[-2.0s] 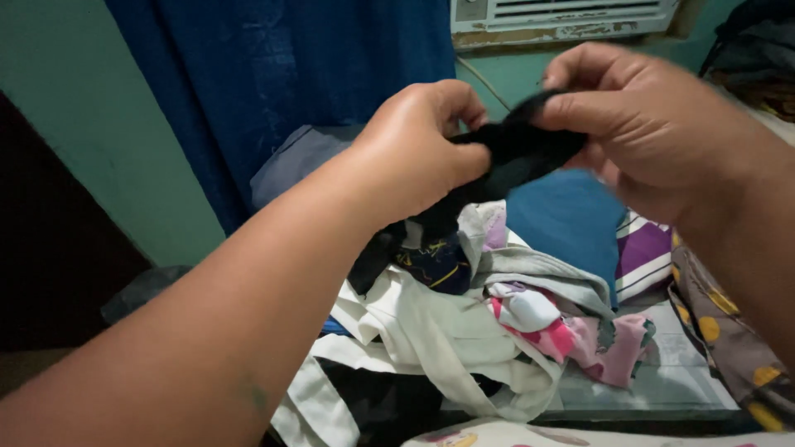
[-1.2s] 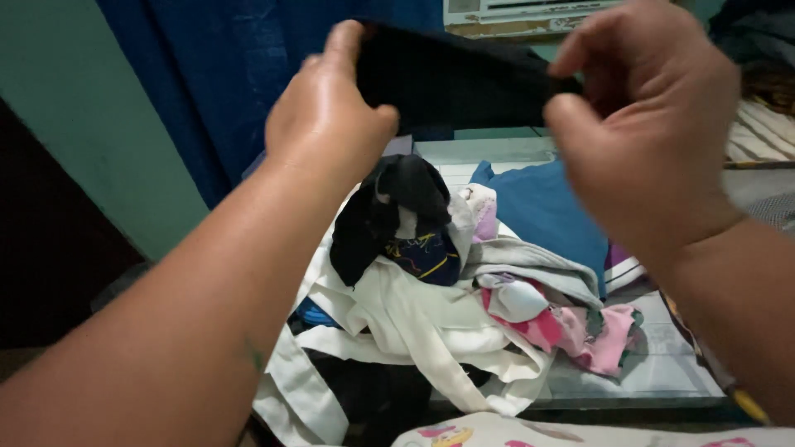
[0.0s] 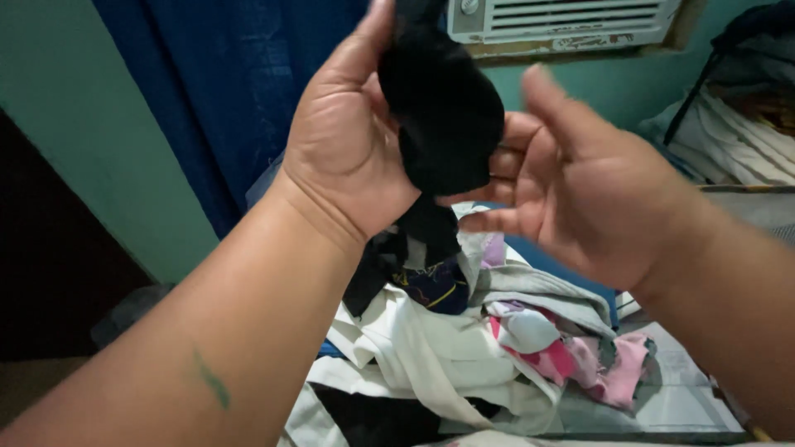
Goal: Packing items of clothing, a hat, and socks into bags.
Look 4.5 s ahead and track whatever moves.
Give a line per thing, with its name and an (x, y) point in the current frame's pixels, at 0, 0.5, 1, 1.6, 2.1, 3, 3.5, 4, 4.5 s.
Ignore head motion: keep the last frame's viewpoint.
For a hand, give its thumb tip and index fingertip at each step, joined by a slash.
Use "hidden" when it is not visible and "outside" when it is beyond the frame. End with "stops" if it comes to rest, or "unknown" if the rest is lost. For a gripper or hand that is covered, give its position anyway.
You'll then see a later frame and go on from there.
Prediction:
thin black sock: (441, 112) (481, 90) (513, 74) (471, 86) (396, 147) (369, 159) (297, 167) (366, 205) (367, 204)
black and gray striped sock: (425, 236) (425, 236) (425, 236) (425, 236) (425, 236) (425, 236) (425, 236) (531, 124) (544, 120)
navy patterned socks: (434, 283) (434, 283) (434, 283) (434, 283) (434, 283) (434, 283) (434, 283) (539, 178) (586, 168)
light gray sock: (547, 288) (547, 288) (547, 288) (547, 288) (547, 288) (595, 151) (487, 215) (575, 255) (575, 255)
left hand: outside/(444, 17) (335, 22)/(402, 40) (325, 16)/(381, 38) (275, 22)/(306, 40) (344, 74)/(347, 42) (358, 105)/(363, 84) (300, 127)/(297, 107) (347, 228)/(342, 230) (356, 204)/(340, 198)
right hand: (529, 86)/(461, 136) (603, 37)/(551, 31) outside/(613, 1) (674, 8)/(619, 5) (538, 151)/(517, 146) (635, 126)/(607, 155) (500, 221)/(506, 177) (603, 63)/(571, 74) (659, 21)/(594, 28)

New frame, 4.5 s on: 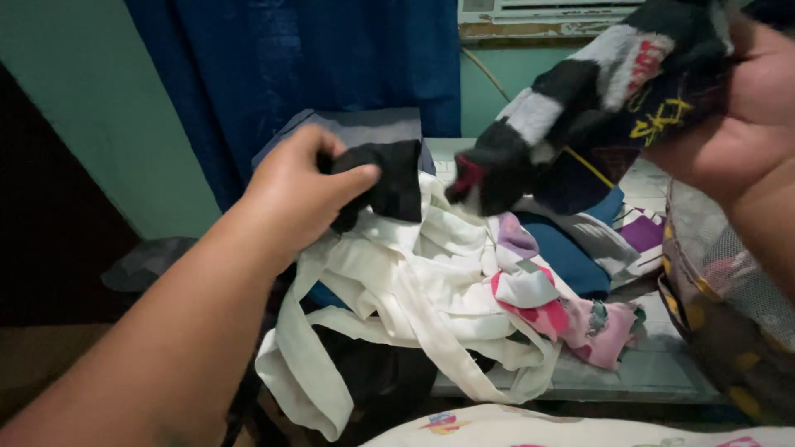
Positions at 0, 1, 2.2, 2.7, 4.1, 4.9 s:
black and gray striped sock: (578, 93) (415, 210) (418, 297) (421, 316) (435, 319) (426, 324)
navy patterned socks: (621, 143) (557, 168) (490, 200) (467, 199) (481, 214) (453, 199)
left hand: (373, 176)/(354, 170) (411, 189)/(432, 207) (493, 209)/(478, 203) (431, 240)/(415, 235) (423, 207)/(441, 203) (434, 219)/(421, 213)
right hand: outside (613, 81)/(602, 90) (490, 174)/(480, 192) (487, 248)/(503, 236) (522, 185)/(486, 193) (456, 249)/(448, 234)

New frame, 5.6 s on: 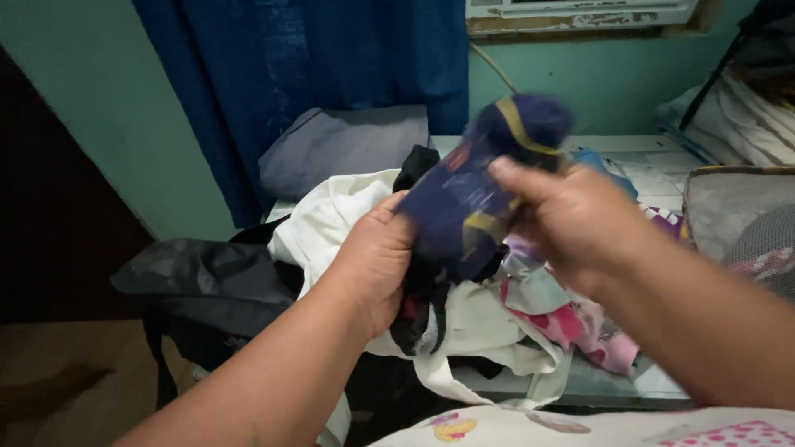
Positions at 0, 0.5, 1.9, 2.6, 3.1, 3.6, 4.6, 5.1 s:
plain black sock: (417, 165) (417, 165) (417, 165) (417, 165) (446, 225) (309, 63) (450, 186) hidden
black and gray striped sock: (422, 317) (424, 261) (336, 143) (395, 245) (387, 243) (334, 133) (400, 248) (451, 224)
navy patterned socks: (482, 186) (639, 118) (630, 121) (589, 179) (580, 207) (568, 197) (577, 148) (577, 148)
light gray sock: (514, 194) (514, 194) (514, 194) (514, 194) (514, 194) (514, 194) (615, 104) (506, 171)
bunch of pink and white socks: (569, 323) (569, 323) (600, 229) (582, 284) (586, 292) (586, 292) (659, 161) (592, 267)
left hand: (434, 195)/(443, 194) (313, 117)/(315, 106) (310, 141)/(296, 115) (392, 234)/(433, 167) (397, 199)/(395, 180) (305, 103)/(320, 94) (419, 197)/(426, 187) (460, 173)/(467, 159)
right hand: (507, 154)/(494, 172) (667, 84)/(654, 88) (610, 178)/(636, 139) (581, 212)/(585, 190) (571, 238)/(582, 206) (546, 221)/(566, 218) (663, 131)/(650, 156) (529, 182)/(509, 180)

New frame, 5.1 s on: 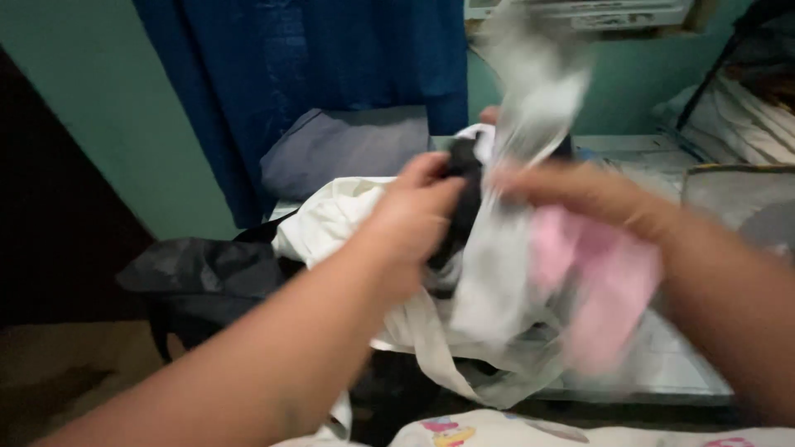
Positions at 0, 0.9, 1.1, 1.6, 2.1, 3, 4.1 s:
black and gray striped sock: (453, 236) (467, 262) (448, 277) hidden hidden hidden hidden
navy patterned socks: (577, 156) (582, 159) (545, 170) hidden hidden (591, 194) (634, 243)
light gray sock: (515, 186) (536, 229) (506, 245) (506, 181) (415, 180) hidden (642, 189)
bunch of pink and white socks: (599, 279) (593, 325) (560, 340) (538, 241) (506, 218) (581, 207) (649, 231)
white tote bag: (410, 298) (384, 283) (374, 285) (460, 202) (472, 205) (581, 225) (612, 214)
lemon-print zip bag: (745, 217) (745, 217) (745, 217) (745, 217) (745, 217) outside outside
left hand: (463, 185)/(469, 169) (378, 186)/(367, 169) (377, 210)/(350, 182) (478, 84)/(486, 90) (372, 129)/(413, 138) (465, 116)/(502, 123) (748, 257)/(757, 228)
right hand: (533, 192)/(511, 189) (524, 197)/(507, 202) (482, 223)/(451, 206) (508, 113)/(495, 105) (512, 183)/(524, 203) outside outside

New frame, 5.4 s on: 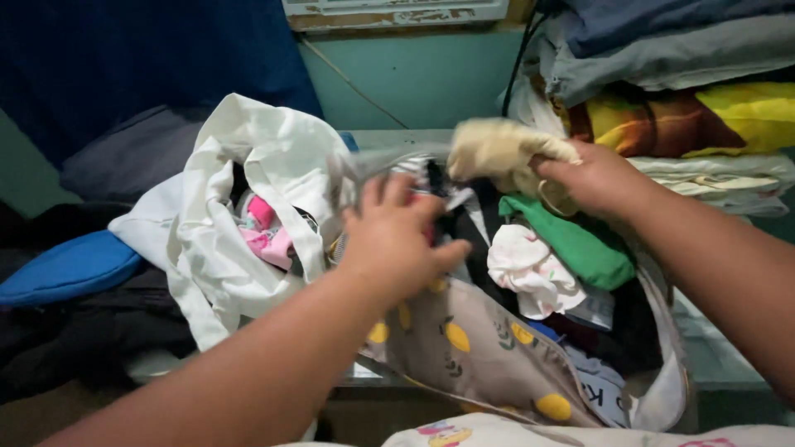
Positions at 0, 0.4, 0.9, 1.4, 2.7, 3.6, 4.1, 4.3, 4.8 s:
lemon-print zip bag: (509, 304) (492, 290) (506, 310) (493, 306) (507, 313) (504, 303) (501, 309) (510, 302) (511, 304)
folded cream garment: (503, 155) (532, 142) (490, 109) (463, 190) stops
green sock: (574, 242) (574, 242) (574, 242) (574, 242) (721, 106) (608, 187) (531, 315) (593, 258) (587, 241)
white garment with pink print: (532, 269) (532, 269) (532, 269) (532, 269) (336, 141) (422, 234) (396, 244) stops
left hand: (464, 250)/(449, 199) (328, 231)/(356, 199) (437, 264)/(437, 231) (411, 322)/(376, 266) (343, 158)/(337, 137) (394, 253)/(395, 202) (472, 366)/(477, 345) (470, 388)/(471, 363) (486, 395)/(458, 362)
right hand: (540, 178)/(530, 170) (558, 168)/(549, 164) (514, 161)/(513, 117) (507, 298)/(523, 226) (745, 54)/(692, 91) (594, 211)/(600, 178) (542, 335)/(516, 292) (571, 304)/(575, 265) (573, 258)/(569, 236)

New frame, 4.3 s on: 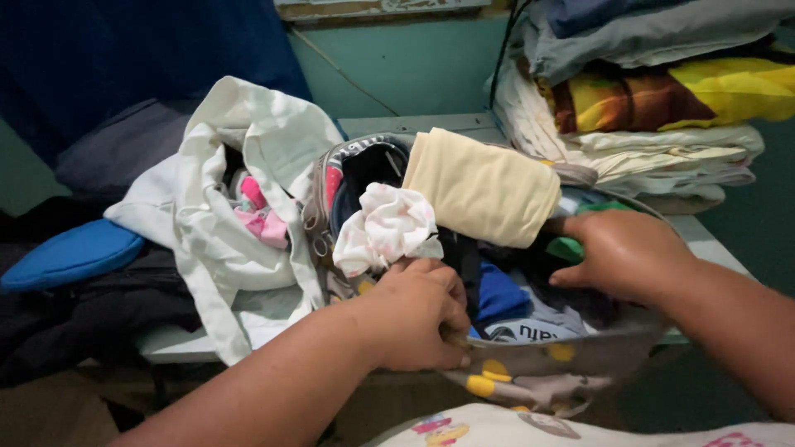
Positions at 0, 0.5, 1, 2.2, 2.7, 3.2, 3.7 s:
white tote bag: (226, 205) (226, 205) (226, 205) (265, 234) (212, 213) stops
folded cream garment: (481, 187) (481, 187) (481, 187) (629, 149) (709, 201) (709, 282) (720, 291)
green sock: (574, 238) (568, 223) (504, 239) (289, 200) (224, 182) stops
white garment with pink print: (386, 228) (386, 228) (386, 228) (386, 228) (386, 228) (391, 255) (342, 241)
small black sock: hidden hidden (462, 203) (272, 169) (236, 155) stops
gray underwear with black waistband: (418, 248) (418, 248) (418, 248) (418, 248) (418, 248) (418, 248) (384, 210)
bunch of blue and gray underwear: (515, 310) (515, 310) (515, 310) (515, 310) (515, 310) (515, 310) (483, 277)
left hand: (459, 367)/(460, 344) (474, 373)/(448, 344) (436, 184)/(469, 207) (264, 181)/(269, 169) (337, 135)/(314, 105) (465, 301)/(448, 195) (347, 199)/(331, 185)
right hand: (555, 285)/(558, 247) (556, 240)/(552, 219) (509, 183)/(486, 179) (636, 99)/(619, 103) (709, 159)/(682, 167) (670, 255)/(708, 233) (494, 301)/(485, 270)

